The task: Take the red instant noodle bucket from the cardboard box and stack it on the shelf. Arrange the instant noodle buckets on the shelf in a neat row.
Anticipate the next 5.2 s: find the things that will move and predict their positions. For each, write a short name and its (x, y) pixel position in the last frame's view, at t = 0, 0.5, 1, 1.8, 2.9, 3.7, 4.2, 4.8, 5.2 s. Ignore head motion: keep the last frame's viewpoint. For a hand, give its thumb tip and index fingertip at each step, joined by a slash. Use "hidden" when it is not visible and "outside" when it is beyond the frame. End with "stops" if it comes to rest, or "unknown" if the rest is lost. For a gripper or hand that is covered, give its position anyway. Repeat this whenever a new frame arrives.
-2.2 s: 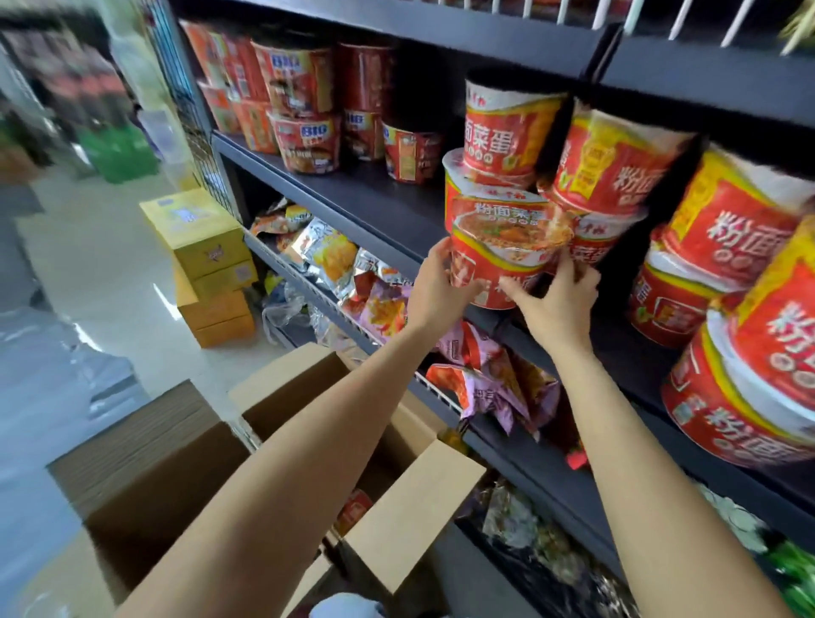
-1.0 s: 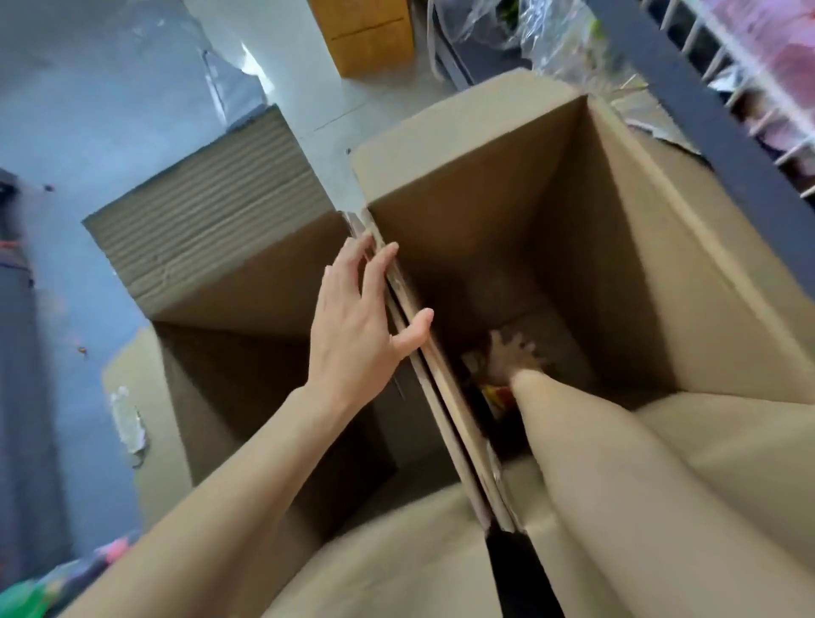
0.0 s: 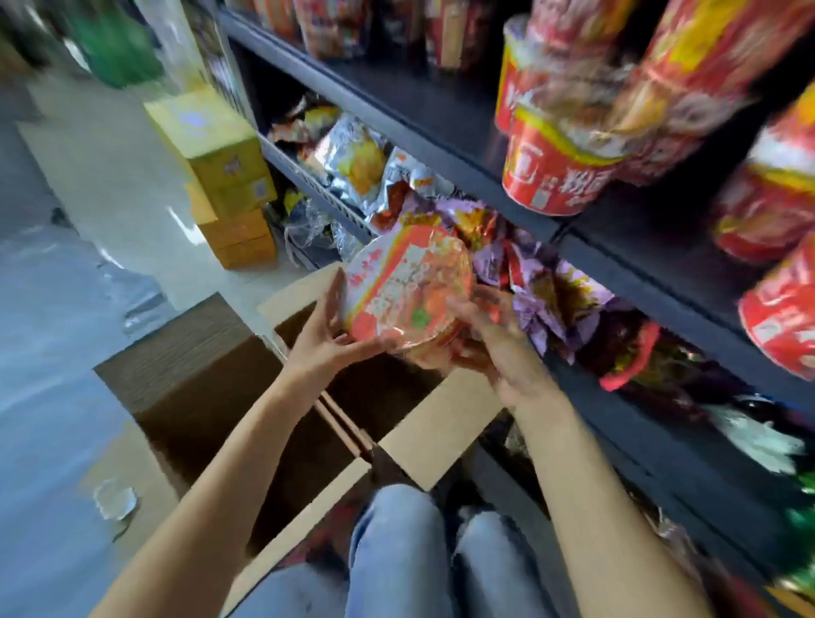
red instant noodle bucket: (410, 293) outside outside outside hidden hidden hidden hidden hidden
left hand: (398, 354)/(351, 270) (623, 106)/outside (595, 63)/outside outside unknown
right hand: (446, 303)/(459, 291) (623, 151)/(732, 49) (642, 55)/(699, 32) outside unknown

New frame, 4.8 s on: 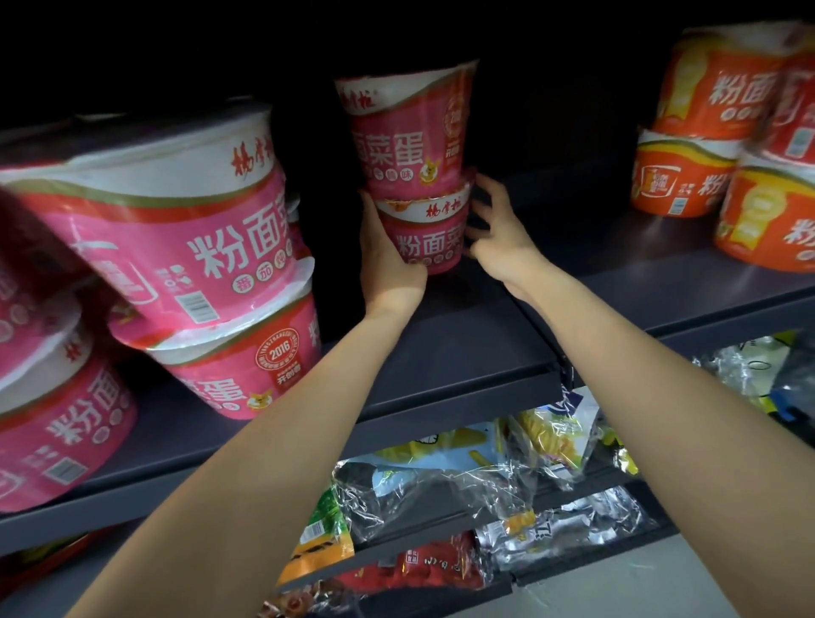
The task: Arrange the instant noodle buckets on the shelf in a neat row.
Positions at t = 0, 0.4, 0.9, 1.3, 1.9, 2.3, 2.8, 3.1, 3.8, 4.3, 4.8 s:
stack of two pink noodle buckets: (414, 172) (400, 176) (400, 166) (409, 169) (405, 165) (407, 172) (329, 163) stops
stack of two pink noodle buckets: (197, 268) (197, 268) (197, 268) (197, 268) (197, 268) (197, 268) (197, 268) (197, 268) (341, 249) (447, 229) (434, 229)
left hand: (427, 253)/(364, 189) (428, 245)/(344, 189) (441, 167)/(374, 146) (417, 181)/(345, 145) (437, 201)/(373, 153) (412, 198)/(363, 149) (413, 278)/(414, 212) (214, 398)/(122, 331) (305, 315)/(258, 269) (401, 322)/(346, 265) (358, 279)/(358, 252)
right hand: (457, 243)/(474, 174) (431, 243)/(454, 178) (436, 180)/(437, 128) (464, 155)/(469, 119) (434, 181)/(448, 123) (428, 192)/(445, 125) (462, 258)/(459, 189) (326, 341)/(322, 270) (368, 270)/(413, 229) (491, 248)/(513, 216) (505, 260)/(496, 243)

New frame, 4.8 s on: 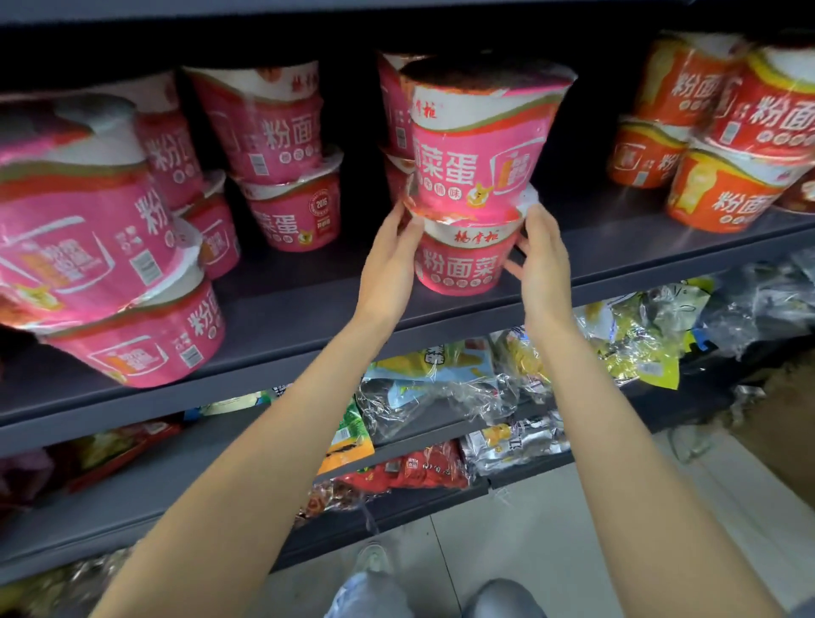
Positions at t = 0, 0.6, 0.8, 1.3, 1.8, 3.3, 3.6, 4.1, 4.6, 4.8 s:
stack of two pink noodle buckets: (274, 159) (274, 159) (274, 159) (274, 159) (274, 159) (274, 159) (275, 150) (306, 154) (317, 149) (313, 144)
left hand: (419, 216)/(409, 197) (443, 249)/(418, 205) (432, 241)/(402, 193) (436, 189)/(428, 152) (470, 185)/(414, 126) (314, 252)/(268, 199) (325, 216)/(259, 175) (333, 218)/(276, 172) (331, 239)/(293, 177) (307, 197)/(272, 153)
right hand: (529, 204)/(518, 194) (532, 179)/(523, 181) (539, 186)/(544, 177) (565, 141)/(541, 131) (523, 175)/(537, 130) (368, 245)/(357, 211) (313, 203)/(324, 163) (337, 205)/(357, 161) (348, 189)/(367, 152) (349, 192)/(364, 148)

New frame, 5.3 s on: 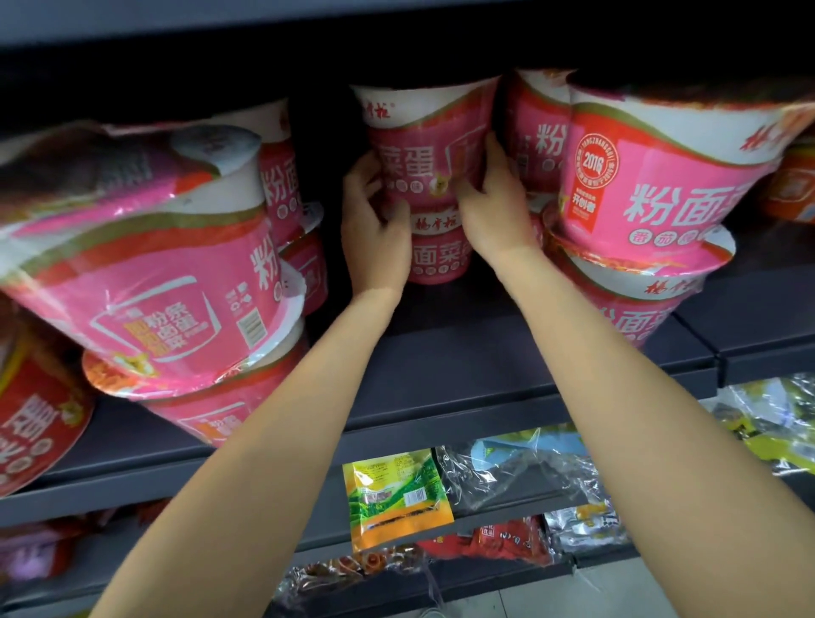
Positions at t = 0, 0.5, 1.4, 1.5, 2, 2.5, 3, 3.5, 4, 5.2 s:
stack of two pink noodle buckets: (427, 178) (422, 181) (427, 180) (427, 180) (385, 87) stops
stack of two pink noodle buckets: (172, 299) (172, 299) (172, 299) (172, 299) (172, 299) (184, 312) (445, 246) (456, 245) (463, 240) (462, 242)
left hand: (402, 199)/(372, 159) (415, 195)/(371, 164) (423, 193)/(377, 169) (420, 194)/(377, 170) (336, 420)/(342, 362) (171, 370)/(108, 311) (460, 284)/(376, 224) (385, 289)/(359, 264) (439, 277)/(389, 245) (454, 312)/(398, 245)
right hand: (452, 171)/(471, 125) (455, 178)/(479, 135) (429, 192)/(467, 134) (429, 194)/(469, 136) (431, 323)/(398, 299) (212, 406)/(289, 281) (449, 358)/(511, 255) (523, 297)/(537, 244) (508, 312)/(554, 259) (500, 343)/(537, 257)

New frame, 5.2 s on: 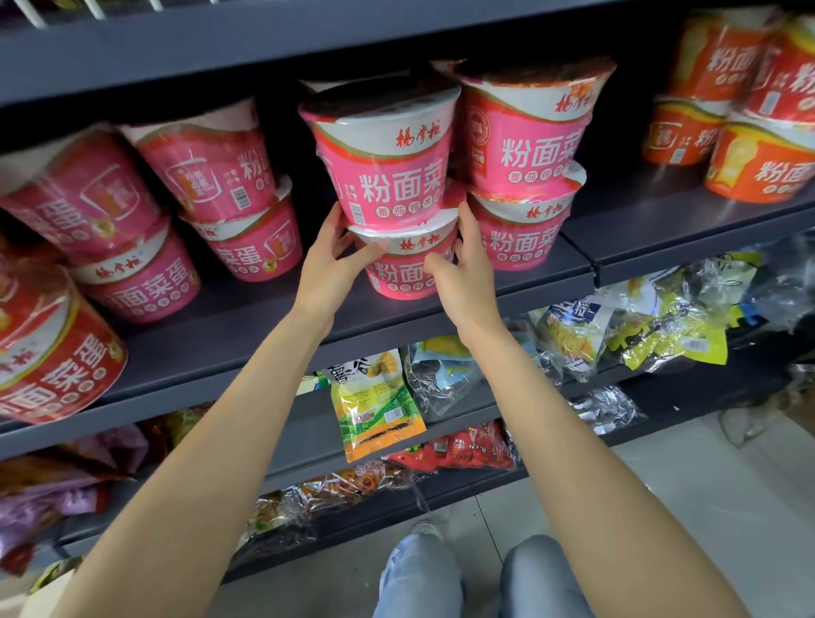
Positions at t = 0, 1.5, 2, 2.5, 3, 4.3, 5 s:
stack of two pink noodle buckets: (227, 191) (227, 191) (218, 188) (258, 178) (258, 174) (246, 172) (244, 175)
left hand: (392, 239)/(351, 200) (226, 293)/(209, 252) (243, 244)/(183, 207) (266, 250)/(224, 198) (264, 269)/(236, 206) (243, 194)/(219, 159) (237, 199)/(207, 166)
right hand: (426, 258)/(445, 196) (296, 303)/(274, 263) (233, 251)/(257, 187) (288, 236)/(303, 178) (280, 236)/(292, 185) (267, 208)/(278, 139) (260, 175)/(295, 136)

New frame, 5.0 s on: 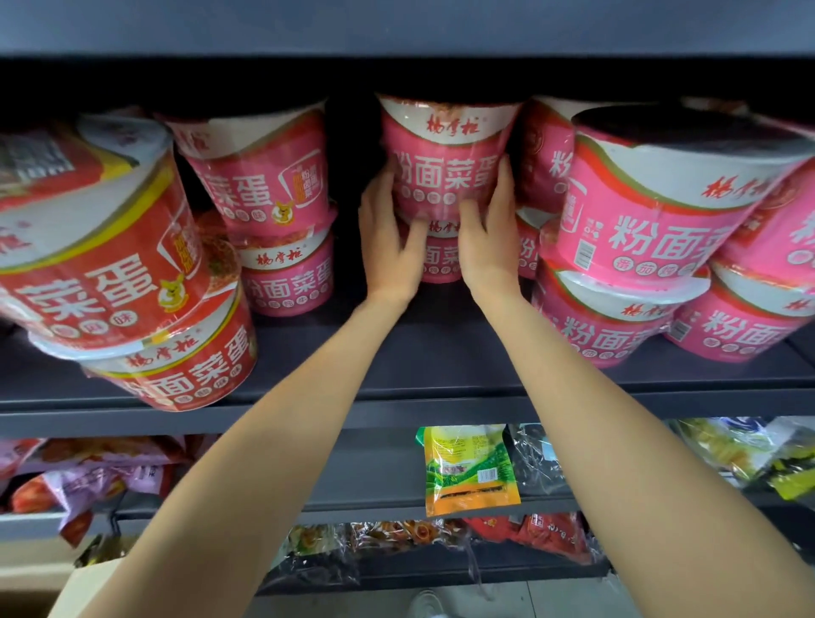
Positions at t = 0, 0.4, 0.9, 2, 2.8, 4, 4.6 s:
stack of two pink noodle buckets: (443, 185) (441, 186) (444, 186) (400, 202) stops
stack of two pink noodle buckets: (267, 206) (267, 206) (267, 206) (267, 206) (259, 202) (459, 250) (472, 247)
left hand: (426, 210)/(395, 166) (440, 196)/(385, 154) (430, 193)/(384, 158) (246, 365)/(242, 318) (303, 286)/(222, 248) (422, 345)/(383, 299) (466, 331)/(386, 265)
right hand: (459, 189)/(500, 153) (453, 191)/(494, 162) (439, 204)/(467, 159) (287, 306)/(281, 271) (278, 271)/(323, 206) (480, 342)/(526, 261) (496, 341)/(533, 265)

